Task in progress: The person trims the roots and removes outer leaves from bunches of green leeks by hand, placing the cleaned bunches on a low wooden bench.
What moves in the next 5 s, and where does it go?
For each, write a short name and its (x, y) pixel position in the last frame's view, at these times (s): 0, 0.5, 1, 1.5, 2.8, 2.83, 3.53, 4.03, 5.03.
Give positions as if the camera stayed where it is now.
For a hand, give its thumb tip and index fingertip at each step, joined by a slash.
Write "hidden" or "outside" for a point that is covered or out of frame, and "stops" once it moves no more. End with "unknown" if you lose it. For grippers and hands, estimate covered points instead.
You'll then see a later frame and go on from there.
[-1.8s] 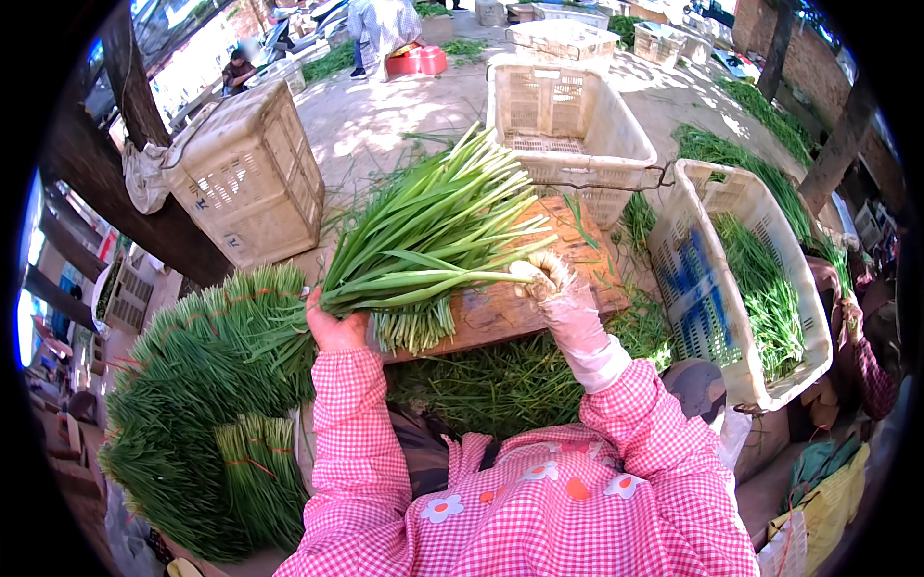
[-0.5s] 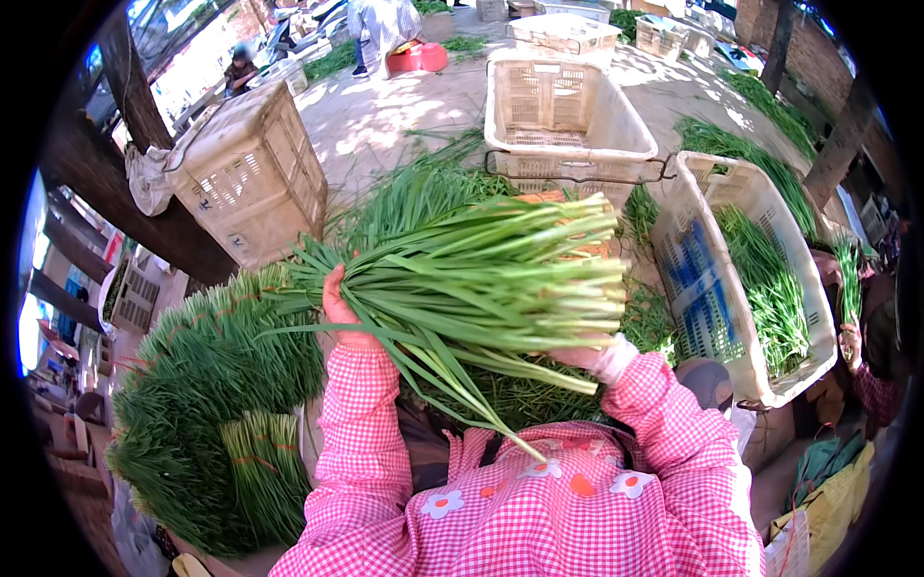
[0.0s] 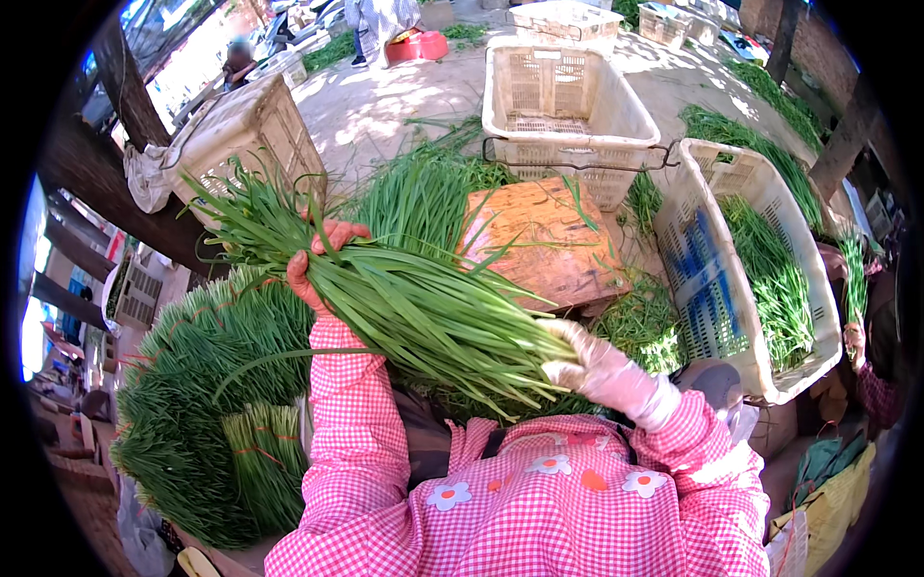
bunch of green leeks: (404, 300) (403, 306) (397, 311) (396, 316) (392, 318) (392, 321) (385, 323) (391, 318) (393, 327)
left hand: (301, 256)/(312, 213) (283, 270)/(290, 226) (282, 274)/(288, 232) (283, 276)/(289, 232) (288, 279)/(292, 235) (288, 280)/(292, 235) (293, 293)/(293, 241) (295, 284)/(299, 231) (276, 289)/(284, 239)
right hand: (554, 364)/(546, 333) (556, 381)/(543, 346) (587, 313)/(580, 310) (566, 313)/(563, 315) (635, 369)/(631, 354) (629, 357)/(625, 338) (624, 217)/(616, 232) (560, 208)/(555, 223) (523, 356)/(502, 345)

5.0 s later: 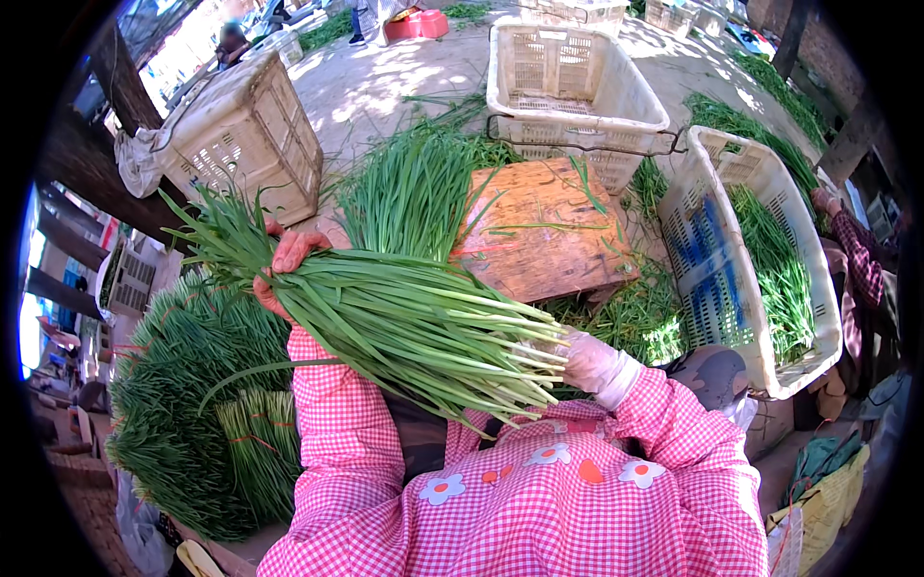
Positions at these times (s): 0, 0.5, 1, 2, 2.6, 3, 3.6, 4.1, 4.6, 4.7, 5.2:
bunch of green leeks: (390, 314) (390, 311) (397, 309) (399, 303) (416, 279) (522, 157) (642, 255) (570, 251) (522, 261) (523, 265) (534, 271)
left hand: (263, 276)/(271, 222) (260, 278)/(265, 224) (303, 251)/(306, 213) (303, 247)/(307, 220) (359, 216)/(358, 188) (552, 164)/(530, 136) (558, 166)/(554, 167) (525, 339)/(563, 326) (508, 329)/(544, 327) (507, 329)/(544, 327) (534, 337)/(543, 327)
right hand: (528, 344)/(505, 332) (561, 339)/(534, 326) (590, 303)/(580, 306) (639, 256)/(629, 262) (582, 348)/(594, 269) (513, 283)/(559, 172) (663, 225)/(628, 199) (584, 192)/(563, 196) (605, 235)/(597, 247) (617, 256)/(607, 272) (561, 353)/(554, 327)

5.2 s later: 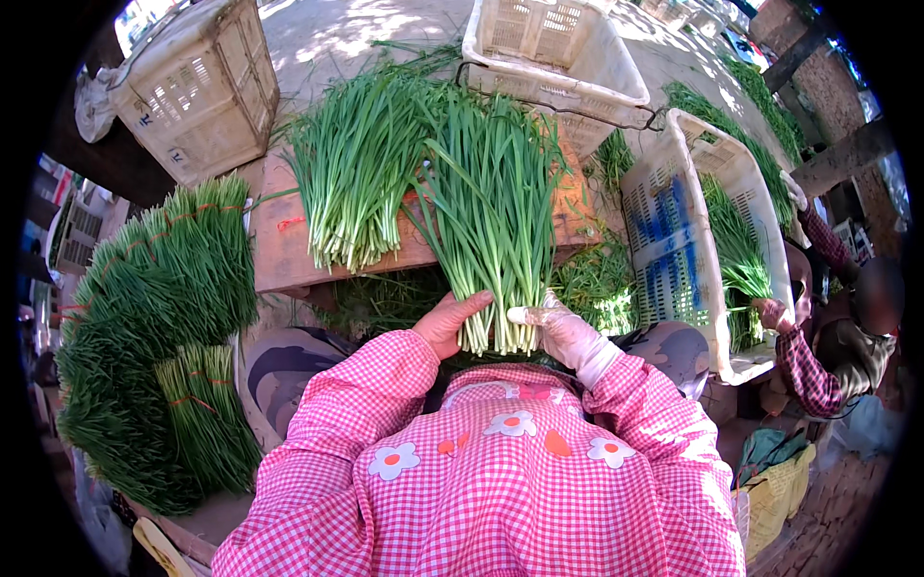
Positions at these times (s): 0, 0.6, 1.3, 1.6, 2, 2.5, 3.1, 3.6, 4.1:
bunch of green leeks: (494, 224) (489, 219) (470, 216) (489, 216) (495, 219) (499, 197) (498, 198) (482, 175) (486, 185)
left hand: (488, 293)/(497, 284) (490, 308)/(489, 293) (488, 299)/(492, 295) (477, 299)/(494, 297) (474, 292)/(518, 302) (492, 313)/(502, 294) (478, 324)/(490, 297) (448, 314)/(467, 295) (430, 339)/(455, 315)
right hand: (517, 313)/(509, 285) (511, 305)/(504, 303) (665, 179)/(653, 177) (497, 299)/(488, 304) (499, 305)/(472, 352) (513, 303)/(531, 332) (605, 176)/(586, 195) (633, 234)/(647, 212) (674, 183)/(664, 189)

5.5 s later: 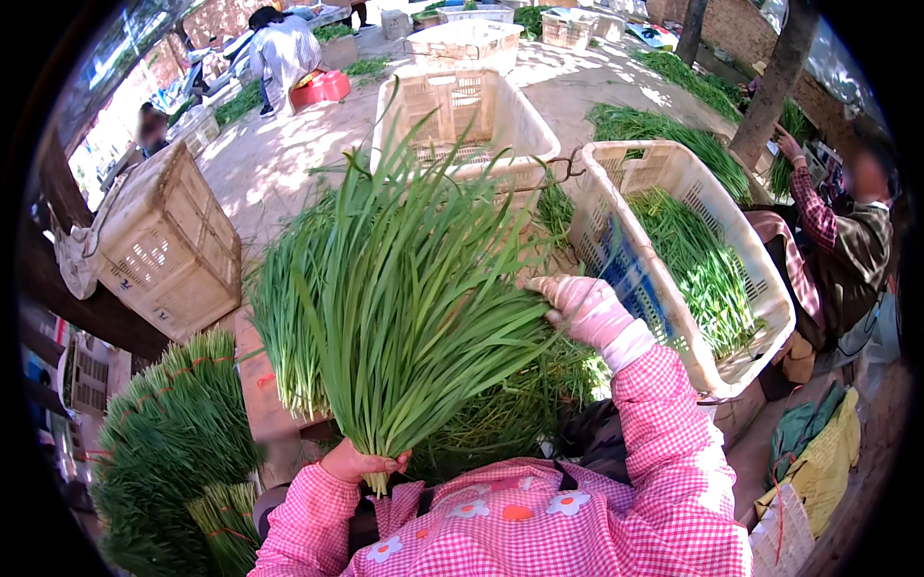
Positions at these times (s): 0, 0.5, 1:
bunch of green leeks: (404, 317) (404, 316) (437, 335)
left hand: (395, 467)/(405, 440) (394, 468)/(403, 446) (400, 482)/(411, 466)
right hand: (546, 312)/(535, 284) (642, 216)/(643, 190) (621, 221)/(615, 205)

